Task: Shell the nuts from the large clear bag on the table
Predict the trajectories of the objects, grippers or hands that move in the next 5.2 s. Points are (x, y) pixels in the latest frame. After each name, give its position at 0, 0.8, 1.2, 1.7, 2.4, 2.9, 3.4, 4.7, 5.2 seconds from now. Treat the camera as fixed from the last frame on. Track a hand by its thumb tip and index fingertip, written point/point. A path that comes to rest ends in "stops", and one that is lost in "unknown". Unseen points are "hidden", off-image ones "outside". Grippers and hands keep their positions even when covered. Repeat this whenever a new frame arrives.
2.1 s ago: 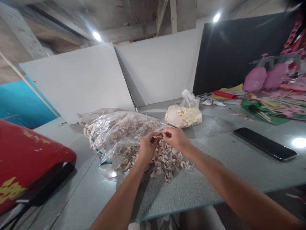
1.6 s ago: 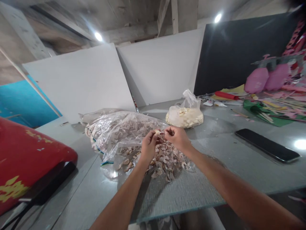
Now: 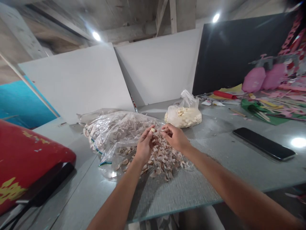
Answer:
small pale nut: (153, 130) (158, 135) (159, 136) (156, 131) (151, 132) (156, 136) (157, 135) stops
left hand: (153, 131)/(153, 127) (161, 137)/(159, 134) (160, 138)/(160, 135) (156, 133)/(157, 130) (154, 132)/(154, 131) (158, 137)/(154, 135) (159, 136)/(158, 134) (159, 137)/(156, 134) (157, 135)/(154, 133)
right hand: (162, 133)/(161, 133) (162, 134)/(159, 136) (163, 135)/(160, 137) (163, 133)/(162, 134) (167, 130)/(167, 132) (161, 135)/(157, 134) (163, 137)/(159, 139) (162, 135)/(162, 136) (163, 132)/(162, 132)

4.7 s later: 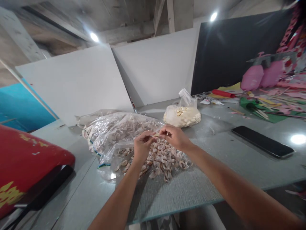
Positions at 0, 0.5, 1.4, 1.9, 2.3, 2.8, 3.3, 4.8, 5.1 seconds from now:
left hand: (157, 137)/(155, 134) (155, 135)/(153, 133) (158, 136)/(155, 135) (155, 135)/(152, 135) (157, 138)/(157, 140) (157, 136)/(154, 130) (160, 137)/(157, 133) stops
right hand: (160, 135)/(161, 136) (162, 132)/(160, 133) (162, 135)/(161, 136) (159, 133)/(156, 134) (161, 134)/(158, 135) (160, 131)/(158, 130) (163, 135)/(161, 138) stops

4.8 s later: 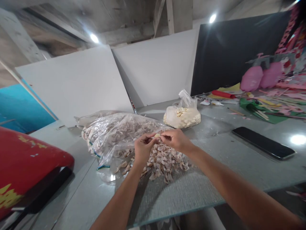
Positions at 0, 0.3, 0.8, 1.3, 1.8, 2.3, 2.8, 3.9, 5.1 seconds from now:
left hand: (159, 138)/(156, 135) (158, 138)/(155, 134) (158, 138)/(155, 134) (157, 138)/(155, 134) (157, 138)/(154, 130) (157, 137)/(155, 131) (157, 137)/(155, 132) (123, 168)/(132, 159) (156, 142)/(155, 135)
right hand: (161, 137)/(162, 142) (162, 136)/(162, 140) (161, 136)/(161, 139) (164, 131)/(163, 133) (159, 136)/(159, 133) (160, 136)/(160, 135) (161, 134)/(162, 135) (158, 136)/(162, 141) (157, 139)/(155, 139)

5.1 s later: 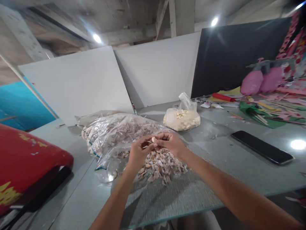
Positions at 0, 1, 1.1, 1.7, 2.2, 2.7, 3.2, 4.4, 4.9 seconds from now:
left hand: (156, 144)/(154, 137) (158, 141)/(155, 140) (158, 141)/(156, 141) (160, 141)/(157, 142) (157, 138)/(155, 132) (160, 141)/(159, 134) (153, 135)/(153, 130) (161, 142)/(160, 140) (161, 141)/(160, 139)
right hand: (156, 141)/(155, 142) (158, 139)/(156, 142) (158, 140)/(156, 142) (160, 141)/(161, 142) (168, 129)/(167, 134) (162, 137)/(158, 139) (169, 132)/(167, 132) (163, 139)/(158, 139) (164, 140)/(161, 140)

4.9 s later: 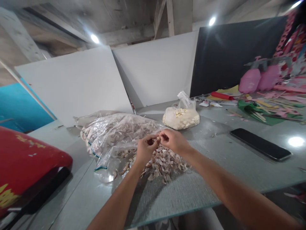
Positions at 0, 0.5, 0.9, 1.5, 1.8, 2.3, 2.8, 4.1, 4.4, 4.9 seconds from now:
small pale nut: (158, 138) (153, 133) (158, 136) (154, 134) (156, 134) stops
left hand: (160, 139)/(160, 138) (153, 135)/(151, 129) (159, 138)/(157, 134) (153, 134)/(153, 133) (156, 136)/(156, 132) (158, 139)/(156, 134) (155, 138)/(154, 134) (157, 137)/(155, 133) (159, 139)/(158, 134) (158, 140)/(156, 135)
right hand: (163, 138)/(160, 139) (163, 135)/(161, 136) (161, 139)/(159, 141) (164, 134)/(164, 139) (159, 139)/(158, 137) (159, 140)/(160, 139) (159, 139)/(161, 140) (160, 136)/(156, 134) (161, 137)/(159, 139) (161, 136)/(159, 140)

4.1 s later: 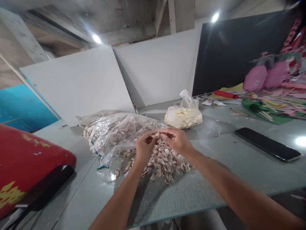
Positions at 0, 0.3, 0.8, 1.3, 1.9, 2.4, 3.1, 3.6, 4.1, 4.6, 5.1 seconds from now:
right hand: (163, 135)/(159, 133) (164, 136)/(161, 139) (163, 136)/(161, 140) (165, 136)/(165, 141) (166, 137)/(166, 141) (167, 132)/(165, 132) (167, 134)/(167, 137) (166, 134)/(164, 136) (163, 136)/(160, 137) (165, 134)/(163, 136) (163, 135)/(159, 134)

